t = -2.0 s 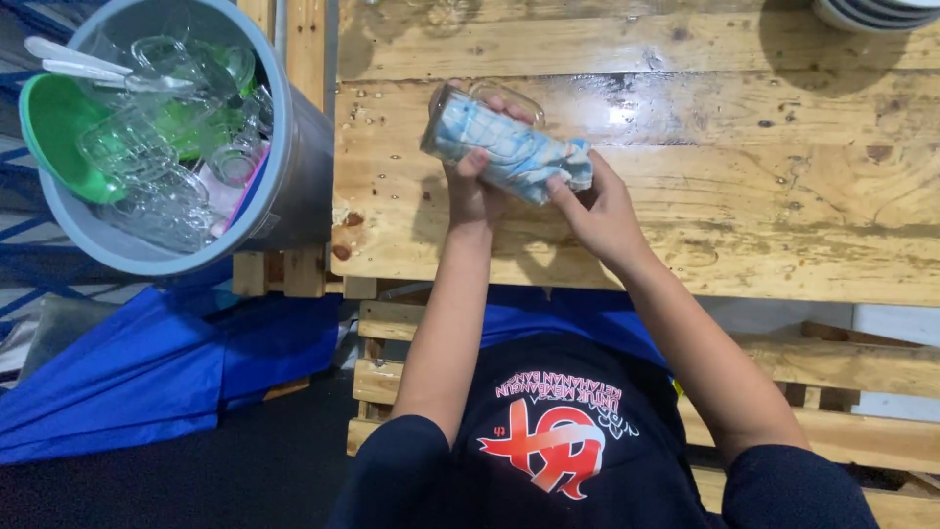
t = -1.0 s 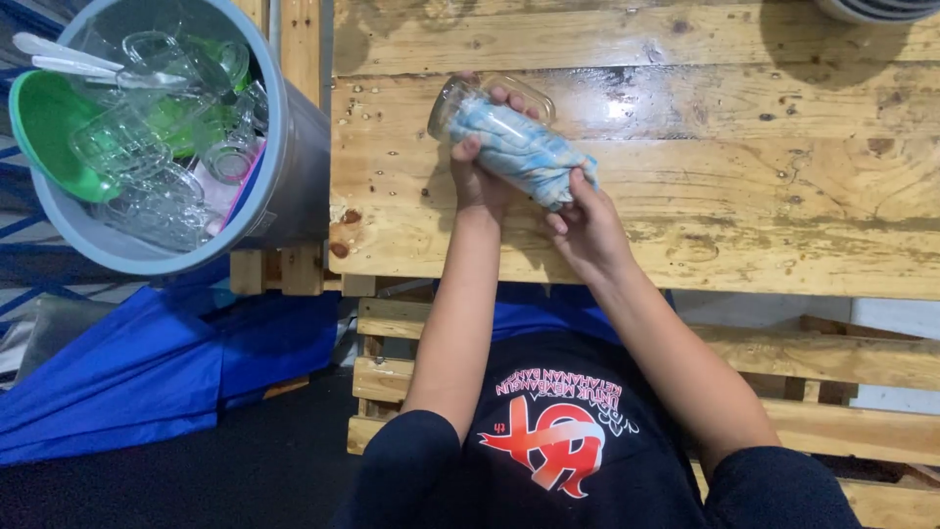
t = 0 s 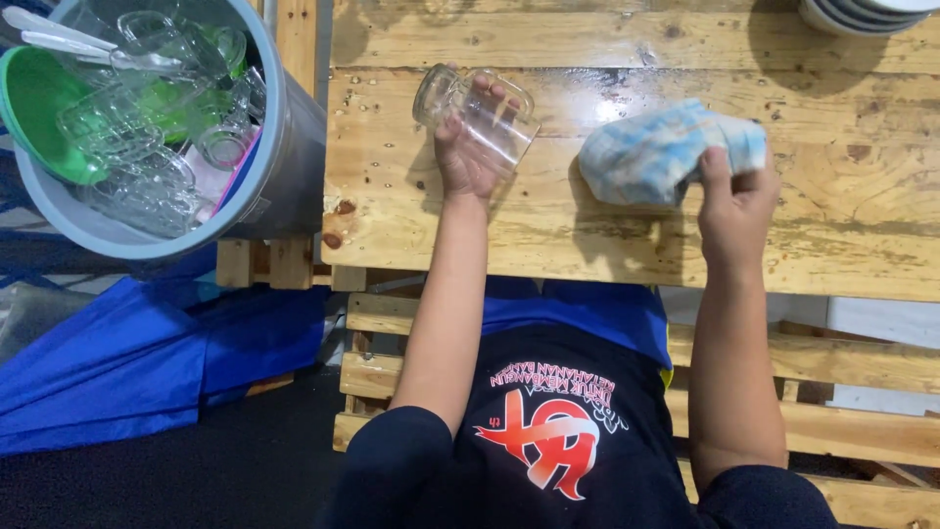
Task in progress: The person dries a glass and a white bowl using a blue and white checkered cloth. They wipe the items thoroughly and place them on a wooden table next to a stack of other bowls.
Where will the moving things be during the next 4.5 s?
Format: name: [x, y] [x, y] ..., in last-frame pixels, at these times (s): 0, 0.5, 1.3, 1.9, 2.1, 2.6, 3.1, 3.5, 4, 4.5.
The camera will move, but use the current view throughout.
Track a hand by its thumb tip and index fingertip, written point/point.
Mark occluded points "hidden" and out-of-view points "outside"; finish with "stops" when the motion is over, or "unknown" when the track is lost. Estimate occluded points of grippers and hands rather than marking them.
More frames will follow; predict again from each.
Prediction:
clear glass mug: [476, 118] [473, 114] [463, 117] [462, 110] [460, 111] [479, 108] [498, 105] [548, 82] [560, 88] [565, 90]
blue and white checkered cloth: [668, 153] [638, 91] [590, 72] [603, 125] [601, 120] [477, 101] [524, 108] [566, 92] [582, 100] [588, 105]
left hand: [461, 122]/[476, 82] [458, 122]/[477, 82] [440, 120]/[455, 85] [437, 119]/[456, 86] [433, 117]/[455, 83] [463, 109]/[488, 80] [475, 99]/[491, 59] [524, 110]/[524, 62] [542, 125]/[542, 59] [552, 127]/[547, 63]
right hand: [704, 151]/[702, 146] [613, 134]/[690, 54] [578, 141]/[620, 97] [570, 213]/[551, 171] [596, 150]/[586, 148] [497, 189]/[494, 172] [496, 154]/[532, 54] [538, 109]/[550, 80] [576, 97]/[555, 72] [573, 107]/[571, 83]

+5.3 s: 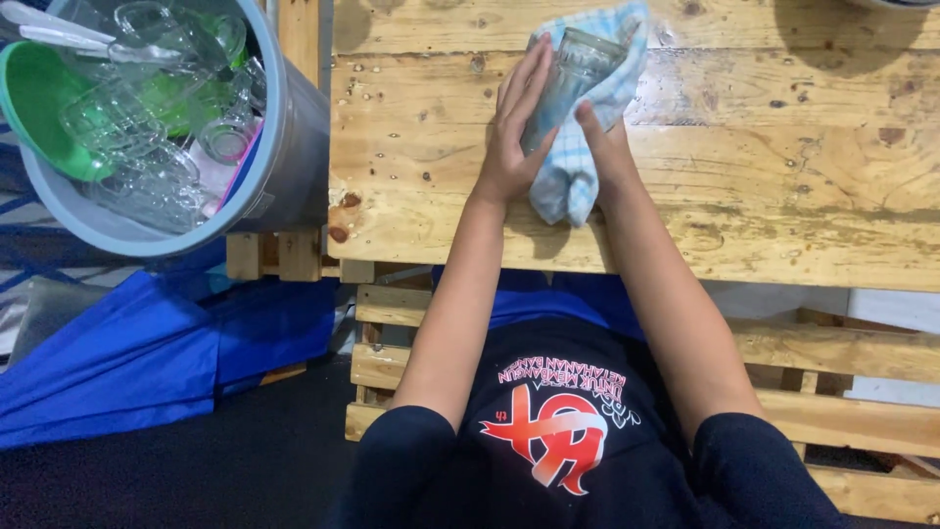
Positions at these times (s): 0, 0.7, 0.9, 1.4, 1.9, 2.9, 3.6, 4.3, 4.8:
clear glass mug: [573, 82] [552, 107] [551, 101] [553, 91] [554, 89] [543, 89] [548, 91] [558, 99] [557, 91]
blue and white checkered cloth: [590, 110] [587, 141] [578, 128] [575, 127] [581, 126] [574, 131] [577, 135] [582, 142] [576, 110]
left hand: [560, 118]/[552, 50] [510, 87]/[525, 91] [501, 89]/[512, 91] [503, 91]/[506, 86] [507, 91]/[512, 91] [495, 90]/[503, 84] [500, 93]/[508, 80] [511, 84]/[528, 78] [524, 86]/[538, 72]
right hand: [581, 100]/[581, 70] [559, 125]/[563, 103] [550, 129]/[560, 110] [542, 101]/[555, 121] [526, 136]/[548, 96] [532, 130]/[540, 101] [539, 139]/[547, 92] [538, 153]/[543, 80] [532, 103]/[579, 54]

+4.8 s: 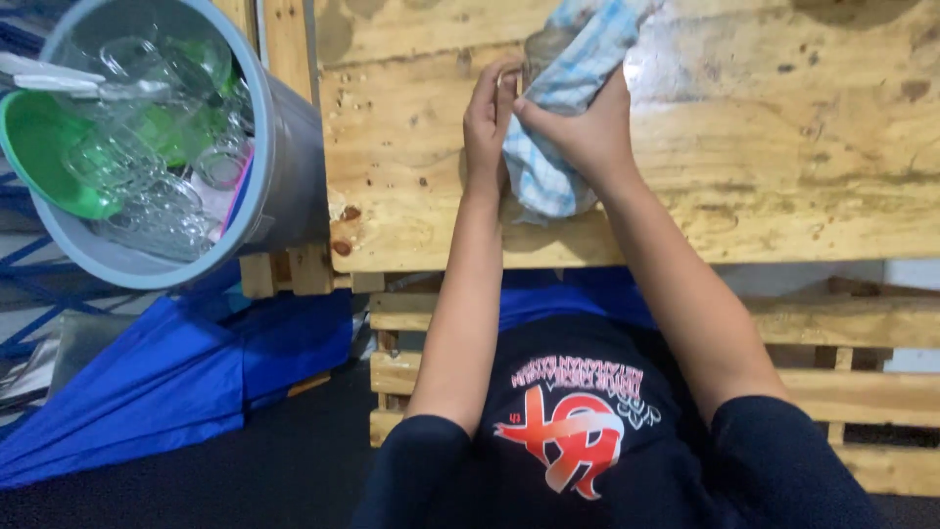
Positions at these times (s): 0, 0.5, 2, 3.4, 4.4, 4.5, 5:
clear glass mug: [545, 81] hidden [550, 97] [479, 103] [506, 90] [508, 101] [504, 119]
blue and white checkered cloth: [566, 100] [539, 91] [632, 61] [575, 131] [585, 150] [591, 160] [608, 117]
left hand: [509, 80]/[524, 63] [501, 87]/[510, 70] [504, 83]/[511, 63] [460, 102]/[478, 68] [497, 113]/[467, 60] [483, 114]/[459, 62] [475, 87]/[462, 59]
right hand: [518, 98]/[562, 41] [513, 58]/[533, 43] outside [529, 149]/[548, 137] [584, 100]/[569, 101] [615, 87]/[595, 77] [622, 77]/[647, 67]

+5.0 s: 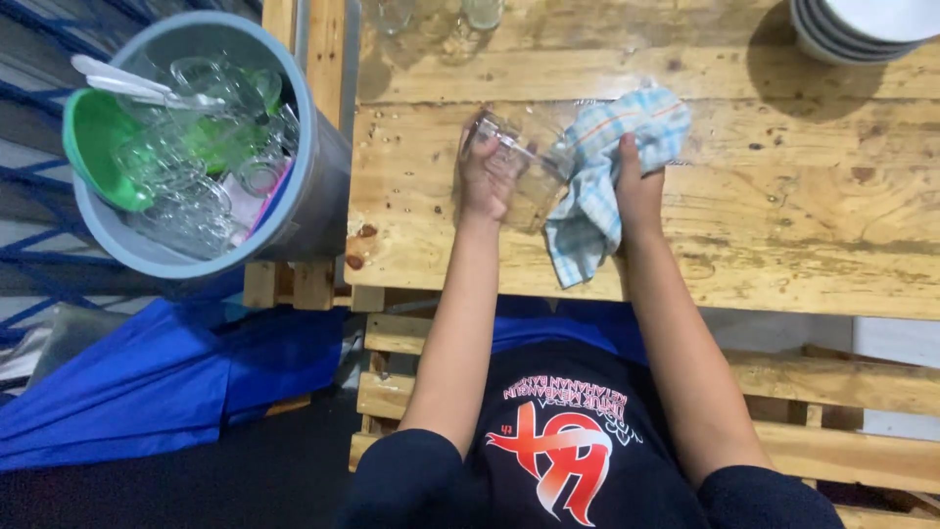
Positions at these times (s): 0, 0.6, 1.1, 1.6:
right hand: [620, 138]/[641, 133] [591, 149]/[612, 136] [588, 141]/[617, 138] [639, 148]/[689, 121]

